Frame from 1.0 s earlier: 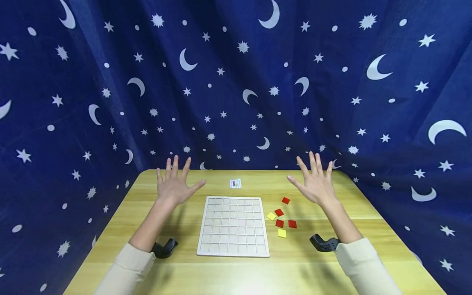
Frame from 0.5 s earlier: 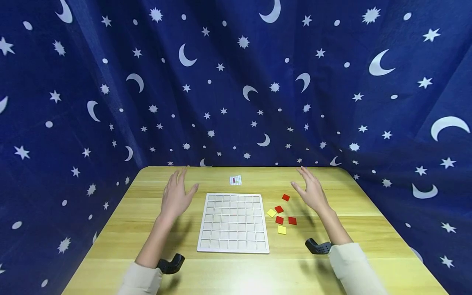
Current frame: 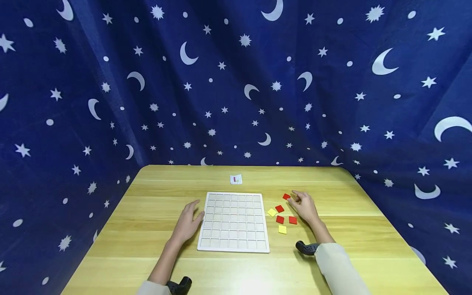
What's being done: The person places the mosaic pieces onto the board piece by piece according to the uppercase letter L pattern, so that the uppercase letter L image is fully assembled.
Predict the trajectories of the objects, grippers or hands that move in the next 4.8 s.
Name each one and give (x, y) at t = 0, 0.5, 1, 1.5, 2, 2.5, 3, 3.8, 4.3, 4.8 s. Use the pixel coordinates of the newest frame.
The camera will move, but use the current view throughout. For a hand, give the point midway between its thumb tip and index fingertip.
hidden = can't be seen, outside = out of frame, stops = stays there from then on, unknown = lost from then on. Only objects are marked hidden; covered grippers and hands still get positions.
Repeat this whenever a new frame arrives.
red square tile: (286, 197) (286, 196) (271, 187) (237, 198) (227, 203) stops
red square tile: (280, 208) (280, 208) (280, 208) (280, 208) (280, 208) (280, 208) (280, 208) (276, 203) (236, 209) (227, 209)
left hand: (205, 208) (207, 215) (209, 217) unknown
right hand: (297, 197) (295, 200) (277, 190) (244, 199) (233, 205) (240, 202) (285, 203) (284, 207) (245, 211) (234, 212)

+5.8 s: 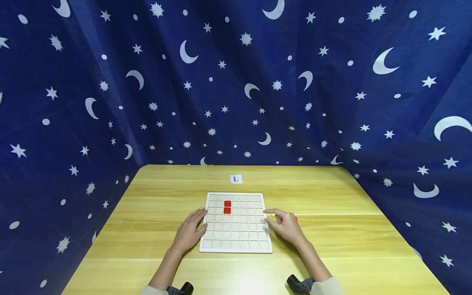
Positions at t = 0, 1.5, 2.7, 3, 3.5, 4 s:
red square tile: (296, 218) (254, 219) (227, 217) stops
right hand: (271, 219) (261, 222) (232, 220) (238, 221) (272, 218) (288, 220)

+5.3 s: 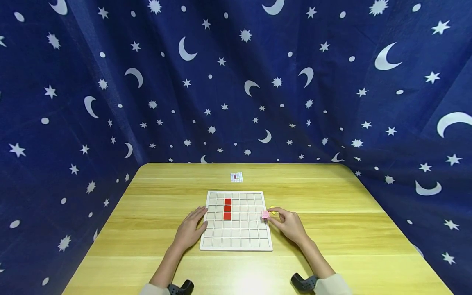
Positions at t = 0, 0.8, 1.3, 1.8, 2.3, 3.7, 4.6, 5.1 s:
red square tile: (265, 215) (230, 221) (228, 223) stops
yellow square tile: (273, 209) (273, 209) (273, 209) (273, 209) hidden (256, 215) (237, 223) (236, 224)
right hand: (274, 218) (237, 224) (234, 227) (235, 226) (267, 216) (264, 218) (243, 226) (245, 226)

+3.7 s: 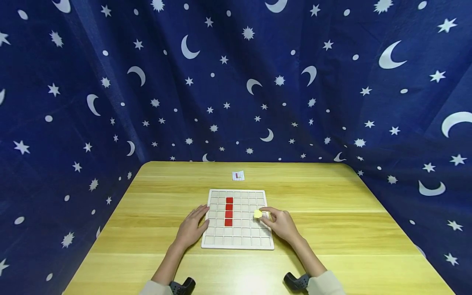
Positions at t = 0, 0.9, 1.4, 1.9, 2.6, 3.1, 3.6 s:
yellow square tile: (257, 214) (239, 222) stops
yellow square tile: (285, 226) (285, 226) (285, 226) (285, 225) (285, 225) (275, 217) (251, 219)
right hand: (265, 217) (245, 225) (246, 224) (274, 224) (294, 229) (283, 220) (260, 223)

